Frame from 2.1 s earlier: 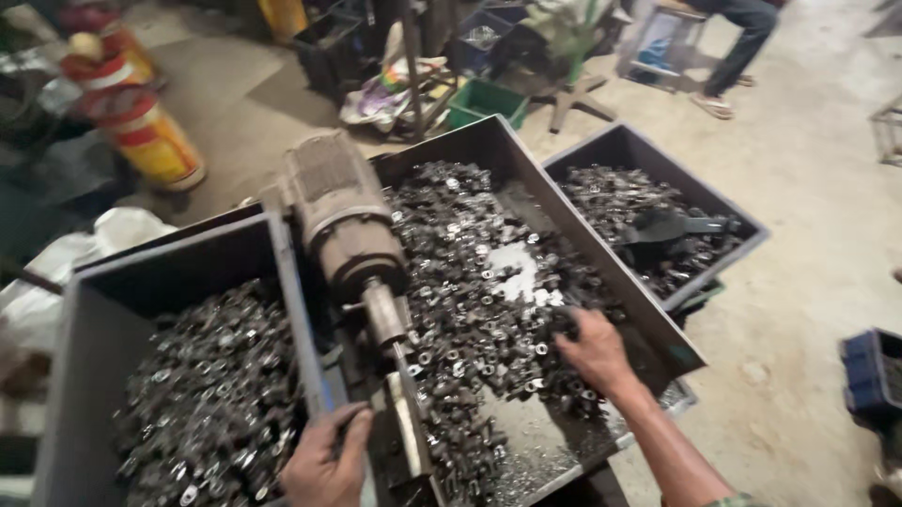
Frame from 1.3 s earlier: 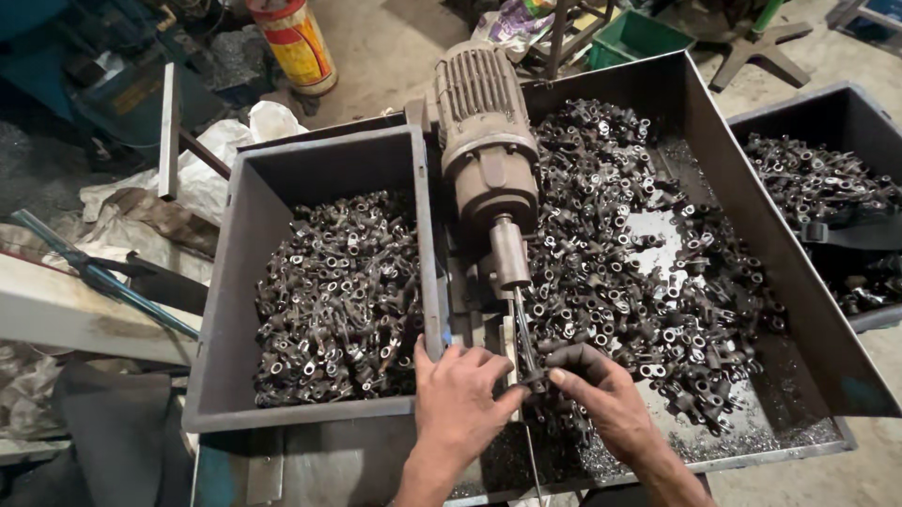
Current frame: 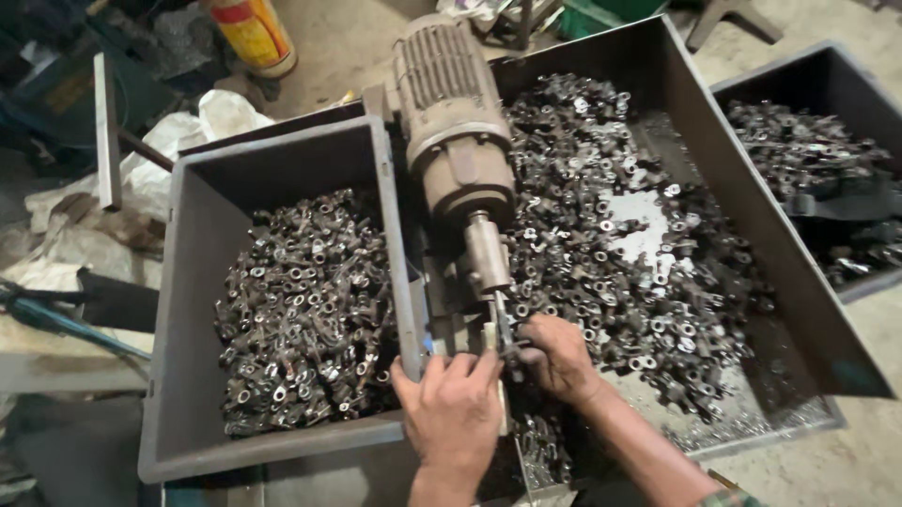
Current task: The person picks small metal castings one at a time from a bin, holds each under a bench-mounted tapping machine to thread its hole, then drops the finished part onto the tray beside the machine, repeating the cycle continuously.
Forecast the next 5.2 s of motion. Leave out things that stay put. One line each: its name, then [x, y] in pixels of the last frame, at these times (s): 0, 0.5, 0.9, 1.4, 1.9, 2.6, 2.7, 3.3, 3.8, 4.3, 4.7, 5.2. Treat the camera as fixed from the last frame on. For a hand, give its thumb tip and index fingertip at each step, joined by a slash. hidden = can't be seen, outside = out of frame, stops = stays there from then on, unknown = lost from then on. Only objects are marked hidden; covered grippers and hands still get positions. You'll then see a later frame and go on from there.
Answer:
small metal casting: [513, 355] [509, 370] [373, 313] hidden hidden hidden hidden hidden hidden hidden hidden hidden
small metal casting: hidden hidden hidden [608, 343] [535, 378] [523, 368] [523, 367] [517, 355] [517, 371] hidden hidden hidden
small metal casting: hidden hidden hidden hidden hidden hidden hidden hidden hidden [625, 327] [600, 376] [529, 384]
left hand: [493, 371]/[490, 353] [490, 382]/[480, 372] [398, 344]/[402, 326] [512, 391]/[479, 338] [518, 408]/[485, 363] [510, 387]/[487, 368] [507, 383]/[486, 369] [501, 372]/[490, 352] [495, 388]/[491, 367] [417, 344]/[417, 325] [526, 412]/[490, 351] [518, 405]/[496, 372]
right hand: [521, 351]/[523, 338] [527, 357]/[519, 356] [596, 357]/[606, 327] [594, 351]/[599, 340] [556, 369]/[556, 371] [549, 353]/[549, 361] [548, 353]/[546, 357] [540, 336]/[526, 346] [540, 355]/[534, 372] [621, 337]/[621, 311] [607, 363]/[596, 358] [556, 373]/[542, 366]

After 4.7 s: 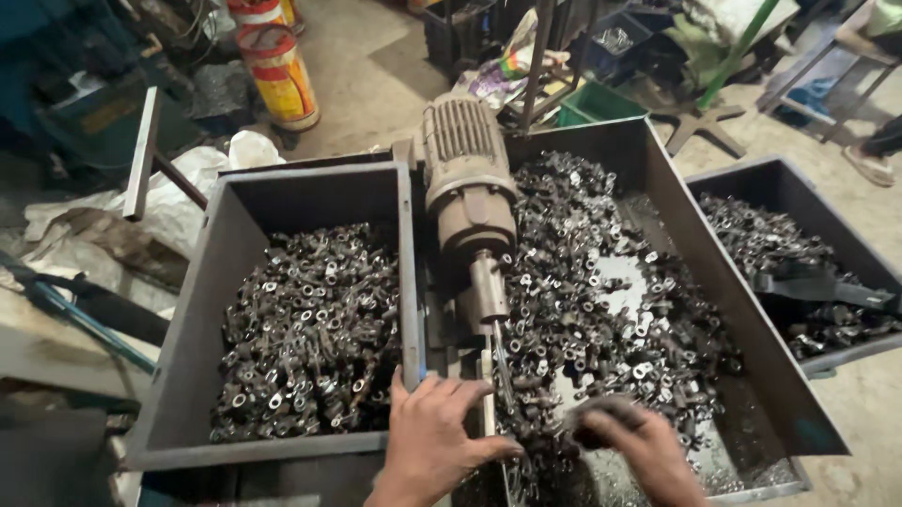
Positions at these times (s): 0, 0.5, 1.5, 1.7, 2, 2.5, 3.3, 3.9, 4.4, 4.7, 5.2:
small metal casting: [582, 430] [514, 427] [514, 428] [511, 419] [507, 412] [501, 407] [498, 410] hidden hidden hidden hidden
small metal casting: hidden hidden hidden hidden hidden hidden hidden [594, 402] [512, 422] [511, 416] [504, 402]
left hand: [511, 449]/[482, 387] [503, 442]/[485, 407] [497, 434]/[489, 422] [497, 425]/[490, 411] [493, 421]/[488, 408] [487, 416]/[484, 395] [483, 426]/[480, 411] [430, 374]/[427, 359] [502, 451]/[478, 411] [497, 433]/[485, 410] [492, 412]/[484, 388]
right hand: [589, 416]/[579, 411] [540, 421]/[527, 414] [543, 428]/[531, 421] [537, 423]/[526, 415] [533, 413]/[523, 407] [525, 405]/[515, 399] [516, 407]/[507, 400] [591, 421]/[599, 403] [538, 416]/[526, 401] [537, 419]/[526, 406] [525, 392]/[516, 394]

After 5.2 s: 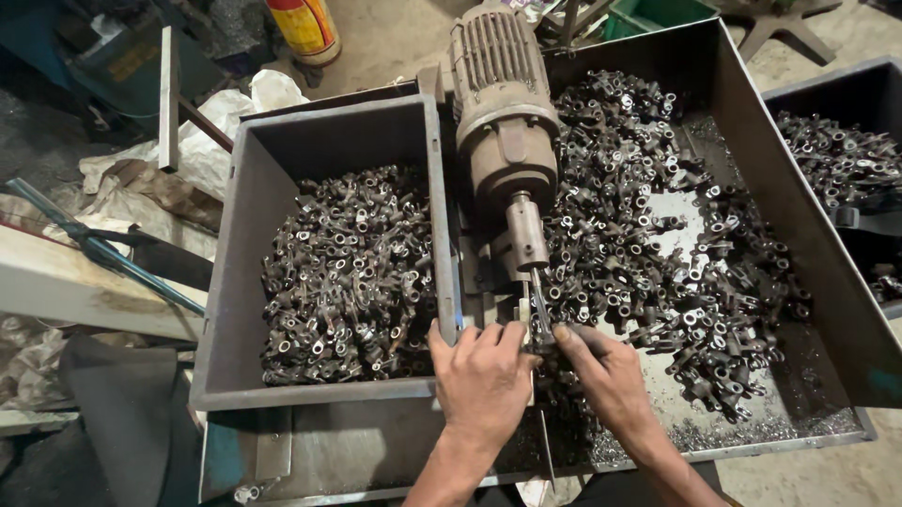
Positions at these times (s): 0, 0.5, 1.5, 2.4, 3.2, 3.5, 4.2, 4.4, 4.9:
small metal casting: hidden hidden [633, 331] [551, 369] [546, 345] [544, 341] [544, 378] [427, 311] hidden
left hand: [530, 355]/[521, 331] [528, 352]/[527, 334] [423, 315]/[425, 300] [550, 396]/[518, 344] [531, 355]/[526, 344] [531, 352]/[526, 336] [518, 380]/[518, 367] [439, 325]/[446, 315] [537, 368]/[513, 334]
right hand: [564, 335]/[555, 336] [568, 320]/[542, 344] [638, 352]/[625, 330] [574, 351]/[573, 349] [568, 327]/[565, 331] [568, 325]/[566, 326] [592, 362]/[578, 364] [665, 373]/[649, 346] [641, 352]/[618, 342]

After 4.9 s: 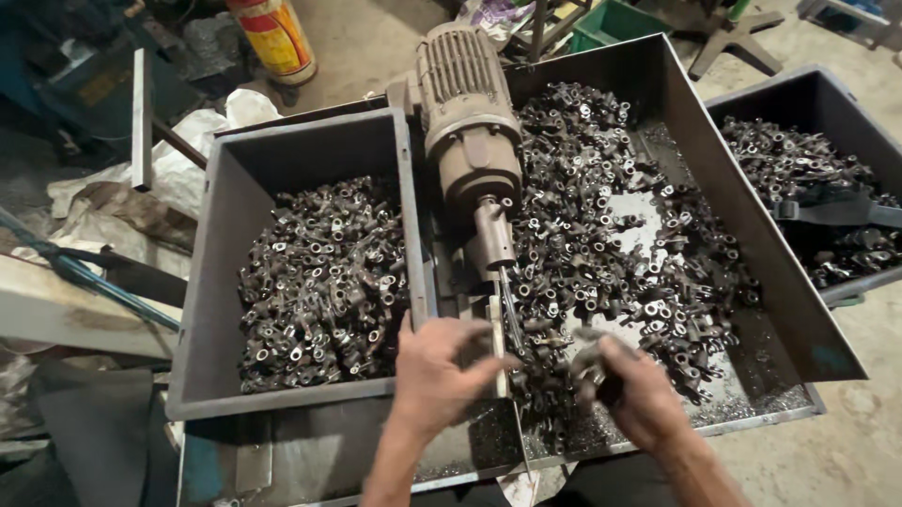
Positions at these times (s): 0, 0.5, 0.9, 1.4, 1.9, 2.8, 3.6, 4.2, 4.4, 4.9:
small metal casting: [588, 375] [520, 381] [519, 356] [517, 345] [516, 340] [513, 371] hidden hidden hidden hidden
small metal casting: hidden hidden hidden hidden hidden hidden [545, 373] [524, 362] [522, 360] [520, 353]
left hand: [506, 362]/[483, 332] [511, 403]/[495, 361] [509, 373]/[496, 359] [507, 355]/[498, 347] [505, 352]/[496, 343] [490, 376]/[486, 359] [519, 380]/[487, 319] [515, 381]/[493, 336] [512, 376]/[492, 337] [511, 370]/[495, 332]
right hand: [607, 345]/[587, 337] [546, 387]/[527, 365] [544, 358]/[537, 344] [540, 348]/[540, 337] [538, 344]/[539, 336] [561, 391]/[571, 366] [581, 365]/[580, 379] [548, 340]/[549, 358] [545, 341]/[547, 359] [545, 339]/[543, 343]

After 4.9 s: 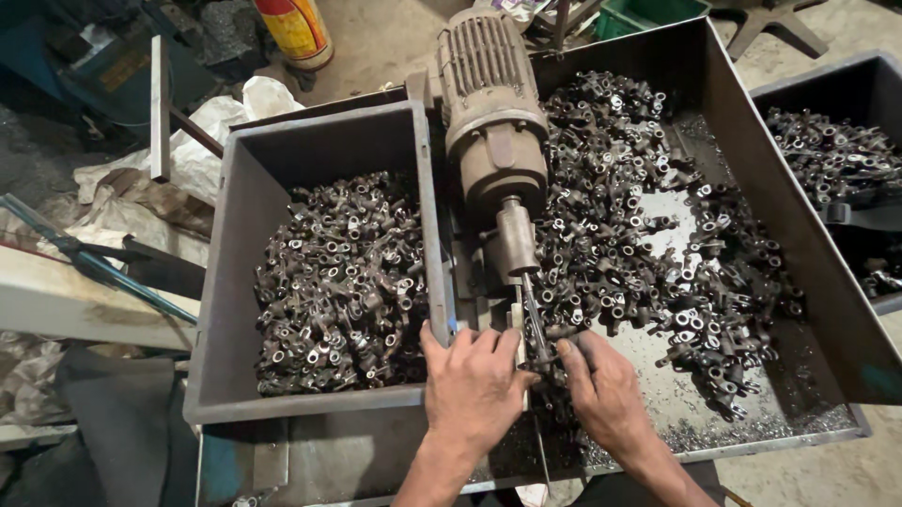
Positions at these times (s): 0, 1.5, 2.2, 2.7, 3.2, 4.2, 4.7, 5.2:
small metal casting: hidden hidden [691, 350] [545, 362] [544, 351] [539, 326] [537, 327] [525, 346]
left hand: [531, 378]/[514, 338] [525, 371]/[519, 354] [455, 326]/[452, 308] [541, 385]/[522, 352] [530, 365]/[524, 356] [524, 350]/[521, 339] [521, 348]/[517, 344] [520, 361]/[506, 355]
right hand: [567, 346]/[564, 349] [557, 333]/[536, 367] [693, 361]/[706, 332] [569, 360]/[563, 346] [559, 349]/[556, 334] [556, 304]/[558, 349] [552, 301]/[544, 343] [545, 311]/[542, 353]

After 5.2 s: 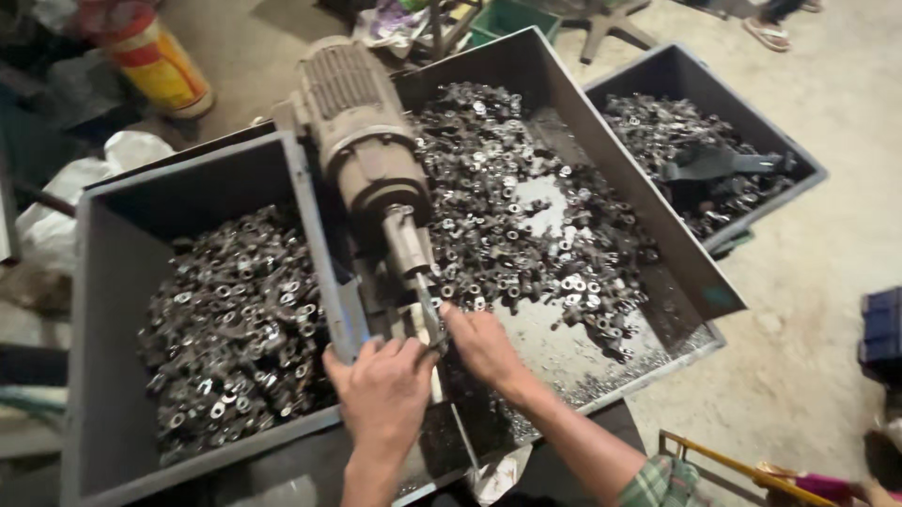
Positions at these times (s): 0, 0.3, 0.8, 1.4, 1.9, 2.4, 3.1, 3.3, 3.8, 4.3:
small metal casting: [435, 345] [403, 340] hidden hidden hidden hidden hidden hidden hidden hidden
small metal casting: hidden hidden [605, 330] [456, 350] [448, 333] [445, 323] [436, 336] [446, 366] hidden hidden
small metal casting: hidden hidden hidden hidden hidden hidden hidden hidden [647, 361] [465, 357]
left hand: [430, 360]/[416, 357] [392, 361]/[387, 354] [400, 346]/[385, 329] [441, 364]/[437, 357] [439, 354]/[431, 346] [433, 348]/[431, 340] [433, 355]/[419, 342] [432, 371]/[422, 364] [275, 353]/[291, 335] [451, 375]/[434, 353]
right hand: [448, 308]/[455, 348] [527, 356]/[533, 357] [594, 339]/[599, 329] [472, 342]/[468, 332] [456, 313]/[469, 346] [457, 295]/[462, 340] [442, 293]/[438, 334] [467, 332]/[458, 369] [631, 363]/[644, 353] [494, 338]/[476, 351]

